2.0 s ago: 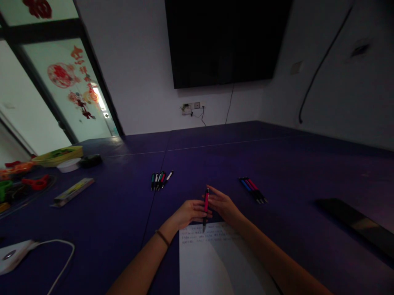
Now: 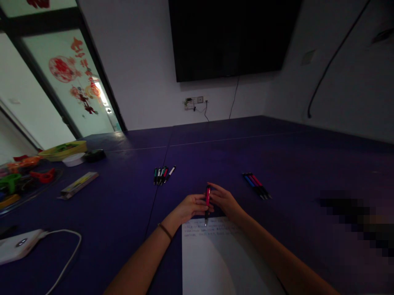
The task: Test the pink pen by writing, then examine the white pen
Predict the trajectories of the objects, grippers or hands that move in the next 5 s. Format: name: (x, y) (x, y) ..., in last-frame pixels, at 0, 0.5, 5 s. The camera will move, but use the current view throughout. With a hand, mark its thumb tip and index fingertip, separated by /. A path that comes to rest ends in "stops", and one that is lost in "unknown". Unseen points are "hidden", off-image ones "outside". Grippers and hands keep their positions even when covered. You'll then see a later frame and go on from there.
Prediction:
pink pen with black grip: (207, 205) (207, 203) (219, 225)
right hand: (210, 196)/(207, 184) (210, 195)/(207, 182) (201, 225)/(206, 236)

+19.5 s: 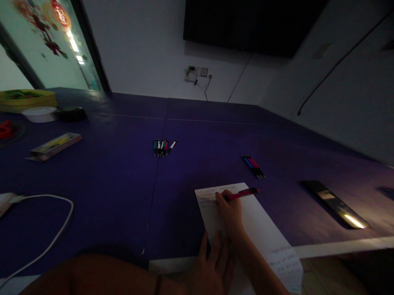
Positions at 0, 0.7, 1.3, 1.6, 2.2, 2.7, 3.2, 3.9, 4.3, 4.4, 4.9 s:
pink pen with black grip: (238, 196) (234, 195) (230, 181) (222, 173) (218, 175) (214, 181) stops
left hand: (233, 273)/(236, 253) (228, 274)/(227, 247) (222, 253)/(220, 245) (223, 229)/(213, 233) (219, 180)/(218, 180) (215, 181)/(218, 180) (212, 180)/(218, 180) (214, 182)/(219, 180) (216, 185)/(221, 180) stops
right hand: (216, 193)/(220, 202) (214, 185)/(217, 198) (212, 177)/(211, 176) (216, 171)/(215, 174) (213, 168)/(213, 173) (224, 164)/(217, 163) (224, 165)/(218, 165) (222, 166)/(218, 165) (218, 169)/(216, 162) stops

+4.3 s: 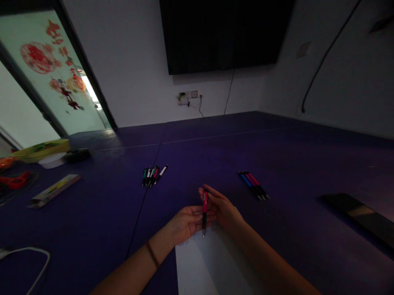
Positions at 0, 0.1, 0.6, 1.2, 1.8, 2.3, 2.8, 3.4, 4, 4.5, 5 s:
pink pen with black grip: (204, 211) (205, 212) (205, 213) (204, 214) (202, 211) (203, 196) (228, 188) (240, 190) stops
left hand: (205, 217)/(211, 209) (205, 217)/(211, 209) (205, 219)/(211, 209) (207, 214)/(209, 207) (201, 206)/(200, 205) (199, 188)/(196, 176) (224, 181)/(223, 171) (238, 184)/(234, 173) (231, 181)/(230, 172) (235, 183)/(233, 173) (236, 183)/(232, 171)
right hand: (207, 194)/(206, 185) (207, 194)/(206, 186) (206, 195)/(205, 188) (204, 195)/(203, 189) (197, 201)/(195, 203) (207, 186)/(202, 193) (187, 253)/(190, 236) (183, 251)/(184, 233) (184, 240)/(182, 229) (186, 249)/(185, 241) (186, 251)/(185, 238)

